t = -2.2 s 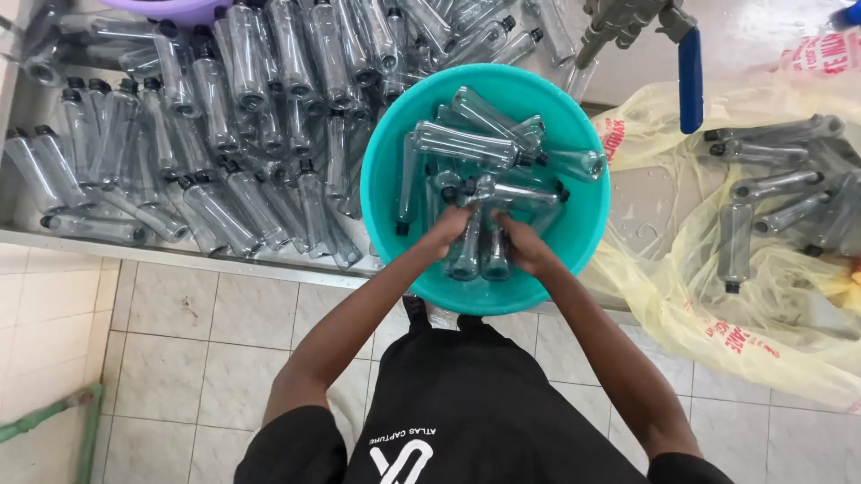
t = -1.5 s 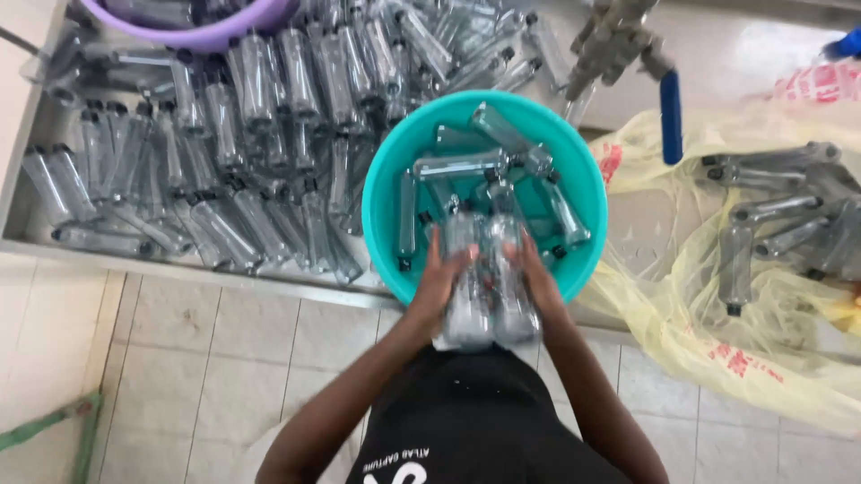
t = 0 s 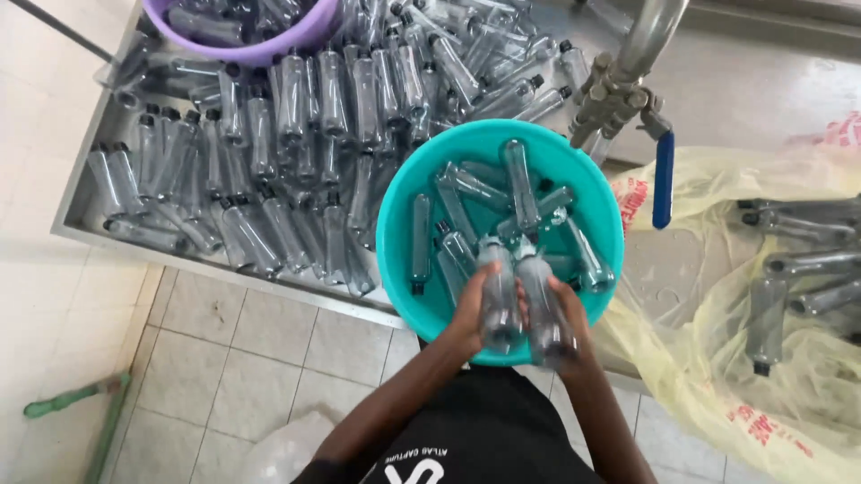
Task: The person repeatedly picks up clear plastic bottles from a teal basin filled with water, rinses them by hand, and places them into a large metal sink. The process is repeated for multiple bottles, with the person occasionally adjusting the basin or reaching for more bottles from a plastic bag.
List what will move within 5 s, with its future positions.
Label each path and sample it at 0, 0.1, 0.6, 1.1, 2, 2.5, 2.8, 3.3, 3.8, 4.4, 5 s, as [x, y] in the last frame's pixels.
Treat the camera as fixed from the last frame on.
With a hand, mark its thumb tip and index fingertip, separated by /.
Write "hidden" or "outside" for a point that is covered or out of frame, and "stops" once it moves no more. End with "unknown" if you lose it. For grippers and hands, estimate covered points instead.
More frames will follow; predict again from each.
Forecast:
clear plastic bottle with black neck: [498, 296] [497, 301] [486, 295] [465, 289] [493, 85] hidden hidden hidden hidden hidden hidden
clear plastic bottle with black neck: [543, 307] [551, 317] [537, 299] [550, 310] [510, 77] hidden hidden hidden hidden hidden hidden
clear plastic bottle with black neck: hidden hidden hidden hidden [470, 259] [470, 259] [479, 264] [487, 279] [492, 266] [489, 253] [485, 252]
clear plastic bottle with black neck: hidden hidden hidden hidden [511, 243] [511, 243] [511, 243] [526, 252] [515, 262] [511, 257] [506, 256]
left hand: [498, 264]/[520, 282] [497, 266]/[524, 281] [482, 263]/[509, 272] [455, 253]/[488, 259] [415, 265]/[422, 256] [454, 264]/[443, 258] [490, 250]/[459, 239] [513, 270]/[492, 280] [518, 234]/[501, 230] [509, 229]/[504, 230] [500, 236]/[496, 242]
right hand: [548, 277]/[520, 283] [560, 280]/[518, 282] [544, 266]/[504, 274] [559, 274]/[502, 273] [526, 63]/[497, 60] [515, 239]/[510, 227] [534, 265]/[521, 235] [535, 258]/[530, 244] [512, 246]/[528, 239] stops

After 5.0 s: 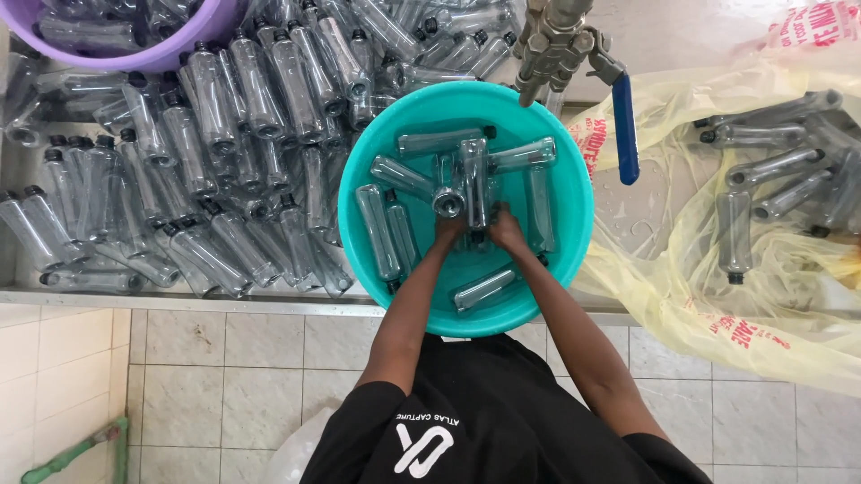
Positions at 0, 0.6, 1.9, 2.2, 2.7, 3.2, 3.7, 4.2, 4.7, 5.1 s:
clear plastic bottle with black neck: [459, 229] [455, 228] [456, 230] [455, 231] [455, 233] [462, 237] [469, 270] [464, 289] [463, 282] [469, 283]
clear plastic bottle with black neck: [480, 230] [478, 228] [478, 231] [477, 231] [477, 233] [492, 240] [512, 273] [525, 294] [510, 279] [512, 279]
left hand: [471, 209]/[468, 216] [463, 211]/[461, 216] [462, 208]/[458, 211] [460, 207]/[456, 209] [459, 210]/[455, 209] [472, 205]/[478, 209] [481, 242]/[456, 229] [471, 253]/[474, 244] [466, 249]/[480, 252] [466, 257]/[492, 272]
right hand: [484, 223]/[493, 209] [480, 223]/[492, 206] [480, 222]/[492, 202] [480, 224]/[488, 205] [479, 226]/[489, 205] [483, 209]/[477, 218] [497, 260]/[503, 237] [519, 258]/[496, 273] [498, 247]/[487, 266] [505, 250]/[494, 269]

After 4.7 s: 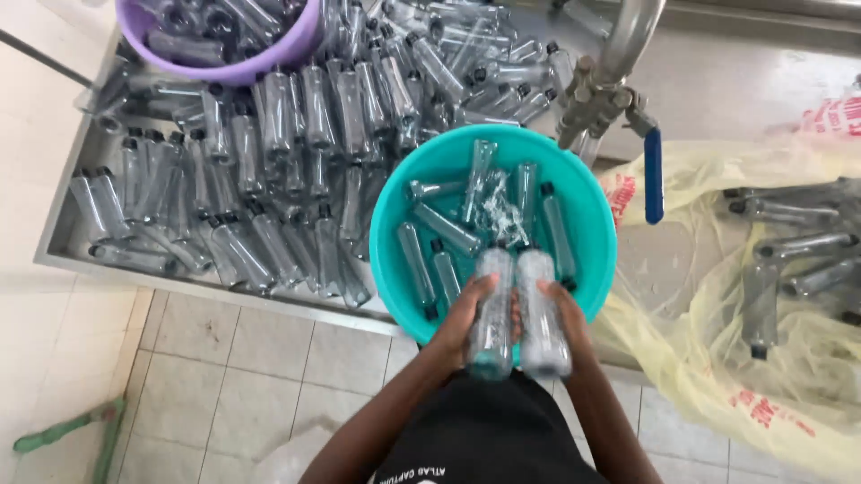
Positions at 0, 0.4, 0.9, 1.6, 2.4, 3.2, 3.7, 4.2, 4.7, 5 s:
clear plastic bottle with black neck: [491, 311] [496, 313] [504, 307] [517, 322] [462, 302] [406, 154] [424, 63] hidden hidden hidden
clear plastic bottle with black neck: [541, 311] [544, 309] [555, 300] [611, 316] [532, 312] [429, 149] [450, 72] hidden hidden hidden
clear plastic bottle with black neck: hidden hidden hidden [523, 215] [523, 215] [523, 215] [523, 215] [523, 215] [523, 215] [518, 237]
left hand: [498, 279]/[510, 284] [497, 287]/[519, 306] [504, 266]/[529, 288] [505, 288]/[554, 296] [453, 264]/[505, 279] [390, 117]/[437, 125] [443, 68]/[400, 59] [446, 113]/[428, 85] [523, 241]/[535, 228] [521, 237]/[526, 231]
right hand: [530, 281]/[516, 299] [537, 283]/[523, 301] [559, 272]/[527, 288] [619, 287]/[567, 289] [551, 286]/[504, 287] [536, 300]/[528, 289] [546, 293]/[542, 285] [554, 294]/[555, 286] [542, 246]/[571, 216] [537, 252]/[564, 232]

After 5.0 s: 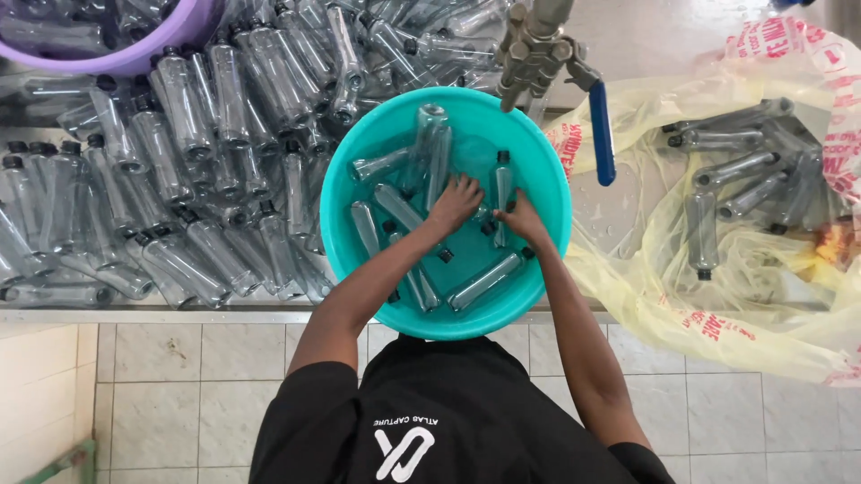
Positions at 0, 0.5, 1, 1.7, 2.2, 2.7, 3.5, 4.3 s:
clear plastic bottle with black neck: [471, 202] [456, 198] stops
clear plastic bottle with black neck: [502, 198] [483, 194] [473, 199] stops
left hand: [474, 199]/[478, 193] [473, 184]/[446, 190] [469, 178]/[442, 177] [474, 184]/[448, 179] [475, 182]/[442, 176] [471, 178]/[449, 167] [474, 180]/[446, 175] [474, 185]/[447, 176]
right hand: [492, 212]/[515, 187] [475, 211]/[492, 187] [459, 209]/[480, 193] stops

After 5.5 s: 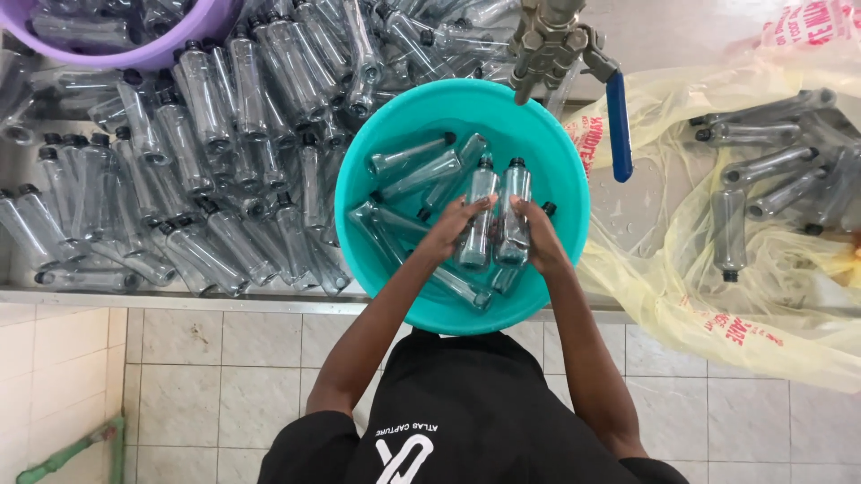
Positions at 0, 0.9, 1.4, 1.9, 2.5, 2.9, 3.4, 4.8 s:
clear plastic bottle with black neck: [479, 215] [455, 241] [454, 264] [450, 281] [442, 274] [439, 275] [444, 283] [315, 133]
clear plastic bottle with black neck: [515, 212] [496, 246] [497, 268] [498, 285] [484, 274] [484, 277] [498, 283] [334, 129]
clear plastic bottle with black neck: [518, 259] [518, 259] [518, 259] [518, 259] [518, 259] [518, 259] [518, 259] [491, 249]
left hand: [482, 201]/[474, 202] [451, 213]/[472, 232] [450, 240]/[478, 261] [447, 248]/[480, 276] [443, 245]/[460, 262] [437, 244]/[459, 263] [437, 251]/[472, 270] [284, 105]/[301, 91]
right hand: [511, 195]/[508, 205] [498, 219]/[478, 234] [509, 251]/[488, 252] [503, 263]/[475, 275] [484, 255]/[463, 267] [486, 251]/[465, 272] [502, 254]/[470, 271] [495, 247]/[497, 231]

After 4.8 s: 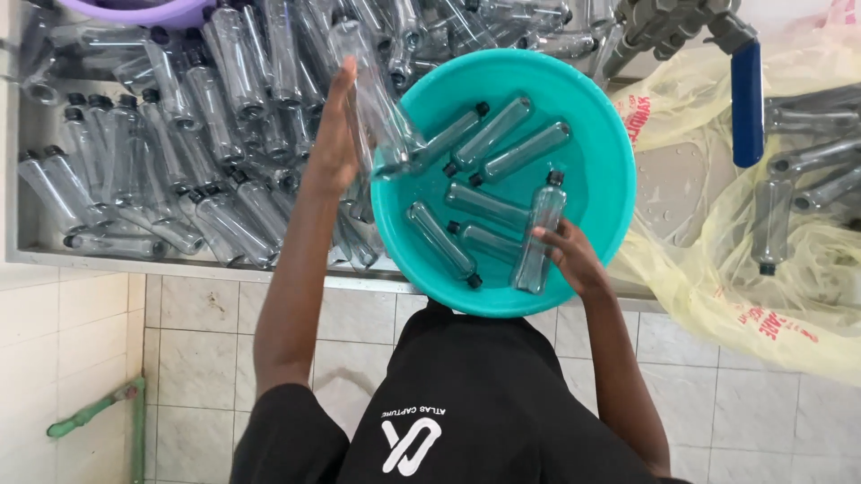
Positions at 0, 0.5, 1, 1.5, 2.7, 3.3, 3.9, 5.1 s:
clear plastic bottle with black neck: [366, 105] [338, 9] hidden hidden hidden hidden hidden hidden
clear plastic bottle with black neck: [385, 101] [375, 15] hidden hidden hidden hidden hidden hidden
clear plastic bottle with black neck: [540, 234] [506, 242] [517, 217] [543, 250] [527, 203] [534, 191] [527, 193] [525, 193]
clear plastic bottle with black neck: [490, 207] [490, 207] [497, 194] [520, 171] [505, 193] [507, 191] [505, 192] [500, 192]
left hand: [343, 73]/[350, 59] outside [504, 192]/[512, 184] [503, 175]/[518, 210] [516, 213]/[496, 178] [518, 202]/[497, 173] [507, 203]/[501, 177] [513, 201]/[493, 174]
right hand: [536, 231]/[536, 215] [507, 239]/[511, 227] [501, 215]/[530, 201] [540, 281]/[532, 237] [514, 192]/[530, 185] [514, 184]/[549, 175] [514, 182]/[533, 177] [511, 177]/[541, 169]

